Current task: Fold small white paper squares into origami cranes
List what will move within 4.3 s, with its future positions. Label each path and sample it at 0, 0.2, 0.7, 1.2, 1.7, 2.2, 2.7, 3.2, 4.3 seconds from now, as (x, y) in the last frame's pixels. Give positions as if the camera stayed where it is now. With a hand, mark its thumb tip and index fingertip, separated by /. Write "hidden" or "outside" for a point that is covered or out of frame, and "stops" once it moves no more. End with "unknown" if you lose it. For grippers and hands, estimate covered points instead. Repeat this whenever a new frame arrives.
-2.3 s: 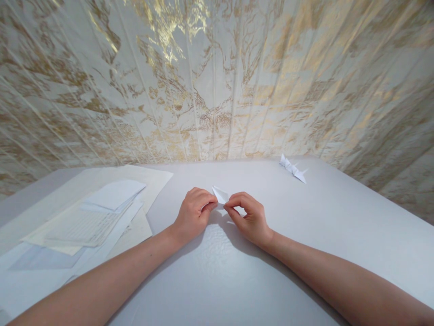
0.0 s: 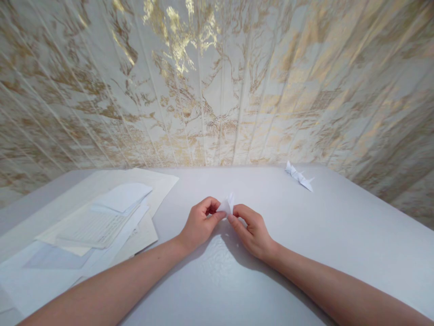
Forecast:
partly folded white origami paper: (227, 206) (227, 207) (226, 211) (227, 215) (227, 221) (228, 227) (228, 229) (228, 230) (226, 225)
left hand: (225, 213)/(221, 215) (224, 213)/(224, 215) (221, 212)/(219, 217) (224, 213)/(224, 217) (224, 219)/(223, 224) (224, 221)/(225, 228) (225, 223)/(225, 230) (225, 226)/(225, 231) (221, 231)/(226, 233)
right hand: (231, 216)/(230, 224) (232, 216)/(229, 220) (232, 220)/(228, 223) (232, 216)/(229, 219) (231, 221)/(229, 226) (232, 224)/(231, 231) (233, 226)/(232, 234) (234, 229)/(233, 234) (233, 232)/(236, 237)

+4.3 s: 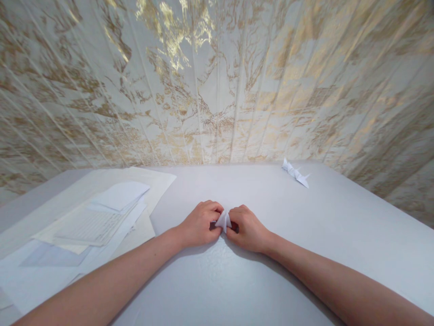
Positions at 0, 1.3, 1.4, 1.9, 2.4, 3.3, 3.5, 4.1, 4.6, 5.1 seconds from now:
partly folded white origami paper: (223, 221) (224, 208) (224, 209) (224, 209) (225, 214) (220, 216) (218, 218) (217, 235) stops
left hand: (218, 227)/(223, 229) (223, 212)/(223, 217) (223, 214)/(222, 218) (222, 216)/(219, 209) (223, 216)/(221, 215) (209, 206)/(209, 193) (204, 217)/(210, 203) (208, 234)/(217, 231) (209, 233)/(216, 234) (209, 228)/(214, 233)
right hand: (230, 228)/(233, 233) (224, 214)/(228, 224) (223, 214)/(227, 224) (224, 215)/(228, 220) (222, 217)/(224, 222) (223, 218)/(223, 209) (220, 220)/(222, 211) (223, 240)/(215, 231) (221, 235)/(216, 233) (221, 231)/(216, 233)

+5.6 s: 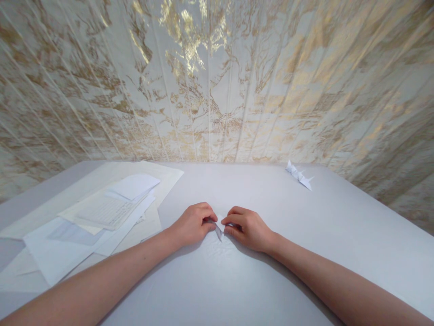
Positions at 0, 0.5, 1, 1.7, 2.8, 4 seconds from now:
right hand: (225, 228)/(221, 226) (228, 228)/(223, 221) (226, 223)/(225, 226) (225, 217)/(225, 220) (222, 219)/(226, 221) (223, 222)/(224, 224)

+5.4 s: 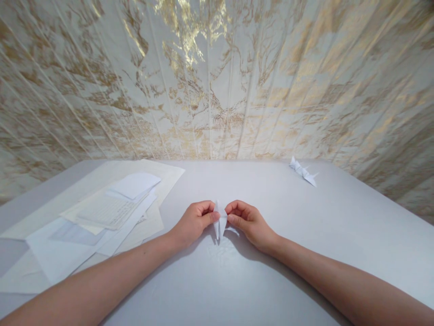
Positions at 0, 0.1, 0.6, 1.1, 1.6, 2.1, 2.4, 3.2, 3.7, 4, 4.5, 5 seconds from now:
partly folded white origami paper: (220, 223) (221, 221) (222, 213) (223, 216) (223, 213) (221, 215) (225, 213) (223, 214) (225, 220) (225, 227) (225, 227) (218, 222)
left hand: (221, 215)/(214, 221) (221, 214)/(215, 220) (223, 218)/(219, 218) (228, 229)/(220, 224) (225, 224)/(222, 223) (220, 215)/(221, 220) (222, 218)/(221, 222) (222, 218)/(220, 209) (225, 219)/(220, 221) (228, 222)/(219, 226) (223, 223)/(218, 227) (211, 223)/(215, 227)
right hand: (226, 217)/(227, 215) (226, 217)/(227, 215) (224, 219)/(226, 215) (223, 227)/(228, 218) (224, 223)/(227, 217) (224, 219)/(226, 218) (225, 219)/(227, 215) (228, 216)/(224, 218) (226, 217)/(229, 222) (224, 219)/(226, 221) (226, 218)/(226, 214) (231, 221)/(227, 223)

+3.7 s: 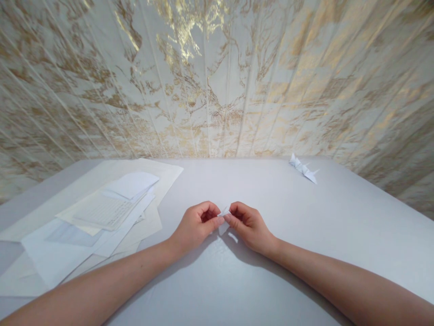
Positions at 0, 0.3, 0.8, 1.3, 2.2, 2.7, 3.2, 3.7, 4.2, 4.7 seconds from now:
partly folded white origami paper: (224, 219) (224, 226) (224, 226) (217, 221) (220, 221) (222, 223) (224, 223) (220, 225) (221, 235) (221, 234)
left hand: (224, 218)/(218, 220) (227, 221)/(218, 226) (222, 222)/(217, 226) (209, 223)/(214, 227) (219, 221)/(216, 226) (215, 221)/(216, 229) (223, 224)/(217, 230) (222, 218)/(215, 216) (215, 226)/(220, 227) (214, 230)/(219, 231)
right hand: (224, 216)/(228, 221) (223, 218)/(225, 220) (225, 217)/(225, 213) (230, 220)/(226, 222) (225, 221)/(227, 221) (223, 224)/(226, 223) (228, 219)/(230, 226) (224, 221)/(227, 202) (228, 225)/(224, 229) (227, 235)/(225, 233)

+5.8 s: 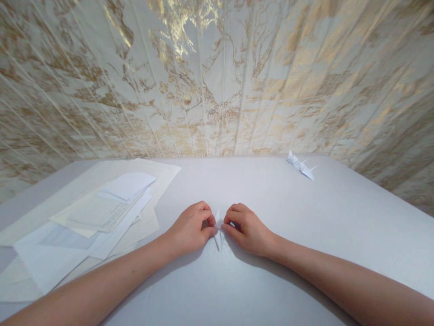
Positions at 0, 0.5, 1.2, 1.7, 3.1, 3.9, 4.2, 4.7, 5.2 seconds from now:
partly folded white origami paper: (218, 231) (219, 232) (219, 230) (219, 230) (221, 230) (221, 229) (220, 229) (217, 227) (217, 221)
left hand: (213, 227)/(213, 230) (214, 222)/(214, 229) (216, 221)/(212, 228) (217, 224)/(211, 230) (215, 222)/(211, 229) (214, 224)/(225, 209) (213, 224)/(221, 209) (213, 224)/(213, 218) (221, 221)/(210, 200)
right hand: (224, 225)/(225, 231) (223, 222)/(225, 229) (222, 222)/(227, 225) (222, 223)/(226, 223) (222, 220)/(223, 221) (221, 222)/(226, 220) (222, 223)/(227, 222) (224, 224)/(225, 226) (219, 220)/(224, 213)

